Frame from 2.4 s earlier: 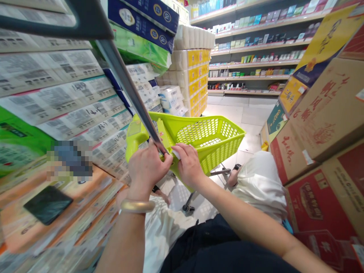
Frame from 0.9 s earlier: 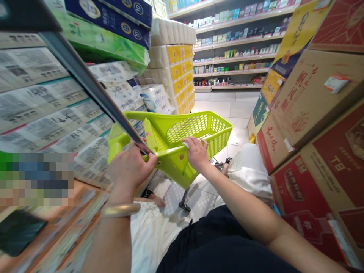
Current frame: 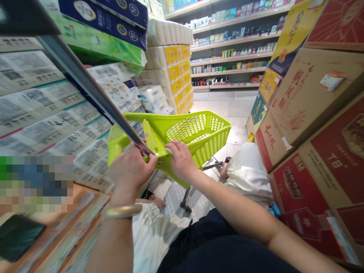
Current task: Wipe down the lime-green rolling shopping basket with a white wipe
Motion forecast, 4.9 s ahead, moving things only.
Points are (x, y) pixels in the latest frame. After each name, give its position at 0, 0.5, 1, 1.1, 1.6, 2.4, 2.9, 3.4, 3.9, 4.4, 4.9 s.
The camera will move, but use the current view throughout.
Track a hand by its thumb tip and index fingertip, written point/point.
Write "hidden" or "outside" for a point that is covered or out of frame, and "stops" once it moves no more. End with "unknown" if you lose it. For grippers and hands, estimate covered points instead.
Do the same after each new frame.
white wipe: (169, 150) (187, 143) (181, 145) (180, 145) (175, 146) (170, 148) (181, 146) (176, 147) (168, 150) (173, 148) (167, 150)
right hand: (175, 156)/(165, 147) (189, 149)/(181, 142) (184, 151)/(174, 144) (183, 151)/(174, 144) (179, 152)/(170, 145) (175, 153)/(167, 147) (184, 151)/(175, 146) (181, 152)/(171, 147) (174, 154)/(164, 149) (178, 156)/(168, 144) (174, 155)/(162, 148)

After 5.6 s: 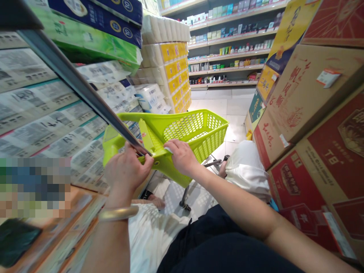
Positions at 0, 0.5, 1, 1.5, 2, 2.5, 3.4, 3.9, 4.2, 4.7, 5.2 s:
white wipe: (168, 149) (185, 142) (179, 148) (176, 148) (174, 149) (194, 143) (170, 150) (193, 145) (173, 149) (191, 146) (194, 145)
left hand: (147, 153)/(136, 145) (140, 152)/(132, 143) (128, 152)/(100, 134) (168, 162)/(166, 148) (168, 162)/(166, 150) stops
right hand: (174, 152)/(164, 147) (190, 145)/(181, 141) (183, 150)/(176, 146) (180, 151)/(173, 146) (178, 152)/(173, 147) (196, 147)/(190, 143) (174, 153)/(169, 148) (196, 148)/(189, 144) (177, 154)/(171, 148) (194, 149)/(188, 145) (196, 149)/(189, 145)

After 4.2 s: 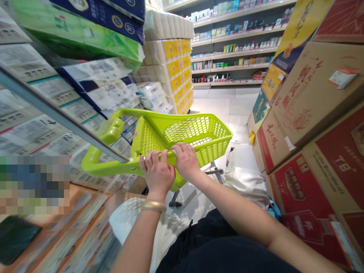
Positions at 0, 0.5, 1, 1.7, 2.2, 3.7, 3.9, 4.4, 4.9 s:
lime-green rolling shopping basket: (169, 140) (169, 141) (170, 141) (169, 141) (169, 141) (179, 139) (178, 139) (175, 139) (173, 137)
white wipe: (173, 150) (192, 147) (195, 146) (196, 146) (191, 148) (197, 148) (186, 148) (200, 149) (209, 149)
left hand: (167, 164)/(167, 152) (169, 164)/(168, 152) (168, 165)/(167, 153) (169, 165)/(169, 152) (170, 165)/(169, 153) (167, 148)/(167, 145) (164, 148)/(165, 146) (168, 154)/(169, 145) (180, 161)/(183, 147)
right hand: (177, 155)/(171, 149) (195, 150)/(189, 146) (197, 150)/(190, 145) (199, 150)/(191, 145) (195, 151)/(187, 146) (201, 152)/(194, 146) (190, 153)/(184, 147) (202, 154)/(196, 147) (212, 154)/(206, 146)

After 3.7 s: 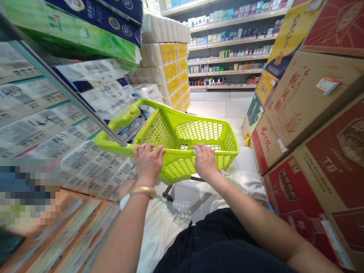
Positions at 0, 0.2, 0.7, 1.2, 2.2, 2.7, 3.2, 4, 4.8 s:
lime-green rolling shopping basket: (176, 141) (175, 142) (172, 141) (170, 140) (169, 141) stops
white wipe: (193, 150) (182, 150) (196, 151) (206, 152) (190, 153) (204, 154) (197, 155) (206, 155) (205, 156)
left hand: (163, 150)/(163, 148) (161, 151)/(161, 148) (165, 157)/(166, 147) (177, 163)/(179, 150) (176, 164)/(179, 151) (176, 165)/(179, 152) stops
right hand: (197, 155)/(191, 149) (187, 156)/(181, 149) (199, 156)/(193, 149) (209, 156)/(202, 149) (195, 158)/(189, 151) (207, 160)/(200, 152) (203, 160)/(195, 152) (210, 160)/(202, 152) (208, 161)/(201, 153)

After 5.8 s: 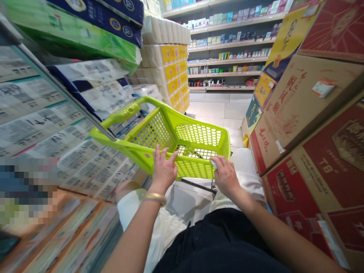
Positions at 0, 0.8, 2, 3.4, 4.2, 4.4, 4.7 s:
lime-green rolling shopping basket: (172, 140) (179, 133) (184, 137) stops
white wipe: (213, 162) (182, 166) (194, 165) (199, 168) (208, 163) (194, 168) (200, 166)
left hand: (172, 164)/(177, 152) (176, 162)/(173, 150) (172, 162)/(173, 154) (175, 168)/(171, 157) (174, 168)/(171, 157) (173, 168)/(170, 157) (172, 167)/(168, 155)
right hand: (218, 169)/(209, 159) (186, 172)/(181, 163) (198, 169)/(192, 163) (202, 171)/(195, 165) (212, 167)/(204, 161) (199, 172)/(192, 167) (205, 170)/(197, 164)

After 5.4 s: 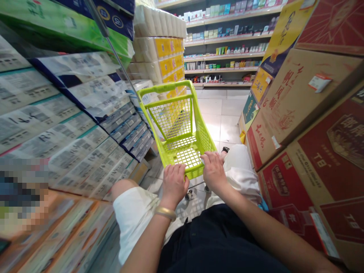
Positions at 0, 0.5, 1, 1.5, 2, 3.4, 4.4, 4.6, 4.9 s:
lime-green rolling shopping basket: (179, 133) (178, 134) (178, 134) (177, 134) (178, 134) (179, 135) (188, 131) stops
white wipe: (202, 159) (200, 162) (190, 166) (188, 168) (192, 167) (198, 168) (184, 166) (187, 161) (185, 165)
left hand: (184, 176)/(186, 166) (182, 177)/(184, 171) (181, 177)/(182, 172) (181, 178)/(181, 174) (182, 178)/(182, 175) (179, 178)/(175, 180) (173, 170)/(176, 164) (173, 169)/(177, 165) (183, 172)/(185, 167)
right hand: (205, 165)/(198, 158) (204, 166)/(196, 160) (195, 169)/(188, 165) (190, 172)/(185, 167) (196, 170)/(190, 165) (203, 170)/(194, 168) (188, 167)/(179, 164) stops

